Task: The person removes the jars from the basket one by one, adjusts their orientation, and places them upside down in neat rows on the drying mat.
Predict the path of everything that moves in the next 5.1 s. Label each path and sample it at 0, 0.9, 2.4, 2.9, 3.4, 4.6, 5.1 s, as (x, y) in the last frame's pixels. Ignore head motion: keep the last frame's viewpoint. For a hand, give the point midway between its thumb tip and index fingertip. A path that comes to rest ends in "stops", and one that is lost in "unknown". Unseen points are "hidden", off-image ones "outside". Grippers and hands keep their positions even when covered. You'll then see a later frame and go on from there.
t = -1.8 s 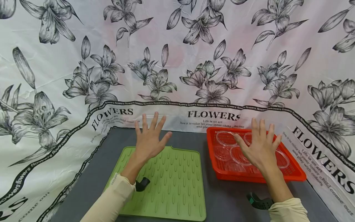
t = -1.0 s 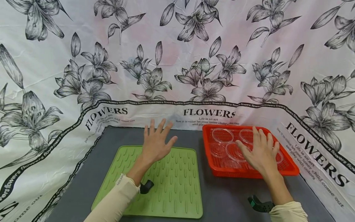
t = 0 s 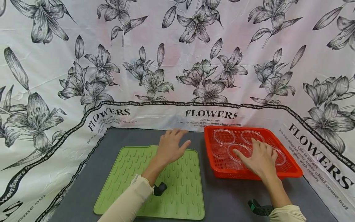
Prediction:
clear plastic jar: (237, 158) (237, 158) (237, 155) (236, 154) (236, 152) (224, 151) (215, 157)
left hand: (192, 136) (201, 140) (202, 143) (201, 144) (201, 144) (210, 145) (212, 149)
right hand: (245, 144) (243, 151) (241, 148) (241, 147) (241, 144) (227, 143) (217, 150)

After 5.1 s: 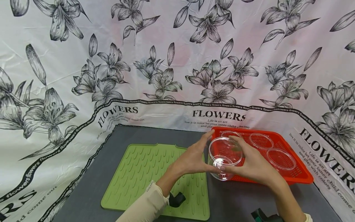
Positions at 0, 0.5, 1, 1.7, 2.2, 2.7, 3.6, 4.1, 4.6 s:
clear plastic jar: (224, 158) (221, 160) (219, 161) (215, 157) (216, 156) (219, 156) (219, 157) (219, 160) (219, 161)
left hand: (220, 150) (220, 153) (220, 155) (216, 152) (214, 150) (215, 150) (213, 150) (217, 151) (219, 157)
right hand: (225, 151) (222, 154) (221, 153) (225, 152) (226, 155) (225, 156) (224, 157) (222, 159) (218, 162)

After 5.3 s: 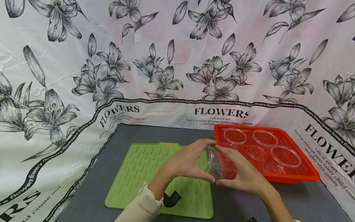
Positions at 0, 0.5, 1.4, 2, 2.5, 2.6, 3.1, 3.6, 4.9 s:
clear plastic jar: (220, 163) (219, 163) (213, 160) (208, 156) (205, 155) (205, 154) (203, 153) stops
left hand: (218, 160) (217, 162) (208, 155) (201, 151) (198, 150) (197, 150) (194, 148) (191, 148) (190, 149)
right hand: (218, 163) (218, 164) (224, 159) (228, 158) (226, 156) (225, 155) (223, 151) (221, 150) (215, 150)

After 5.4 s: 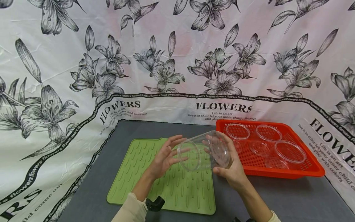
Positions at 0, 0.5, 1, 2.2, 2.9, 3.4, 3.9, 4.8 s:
clear plastic jar: (203, 152) (202, 151) (198, 152) (177, 146) (162, 141) (154, 140) (151, 137) (149, 137)
left hand: (181, 141) (163, 138) (141, 140) (133, 153) (136, 155) stops
right hand: (217, 147) (215, 147) (210, 147) (186, 142) (170, 135) (160, 134) (158, 131) (154, 132)

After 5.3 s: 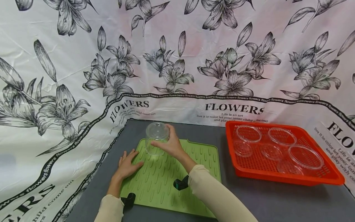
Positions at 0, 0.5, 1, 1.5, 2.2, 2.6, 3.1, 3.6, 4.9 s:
clear plastic jar: (156, 138) (152, 141) (150, 143) stops
right hand: (162, 132) (158, 133) (155, 135) stops

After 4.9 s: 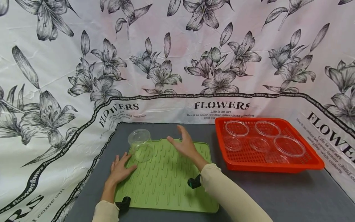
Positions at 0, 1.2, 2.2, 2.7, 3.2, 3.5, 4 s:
right hand: (176, 130) (197, 119) (221, 113) (235, 115) (239, 120) (240, 124) (240, 128)

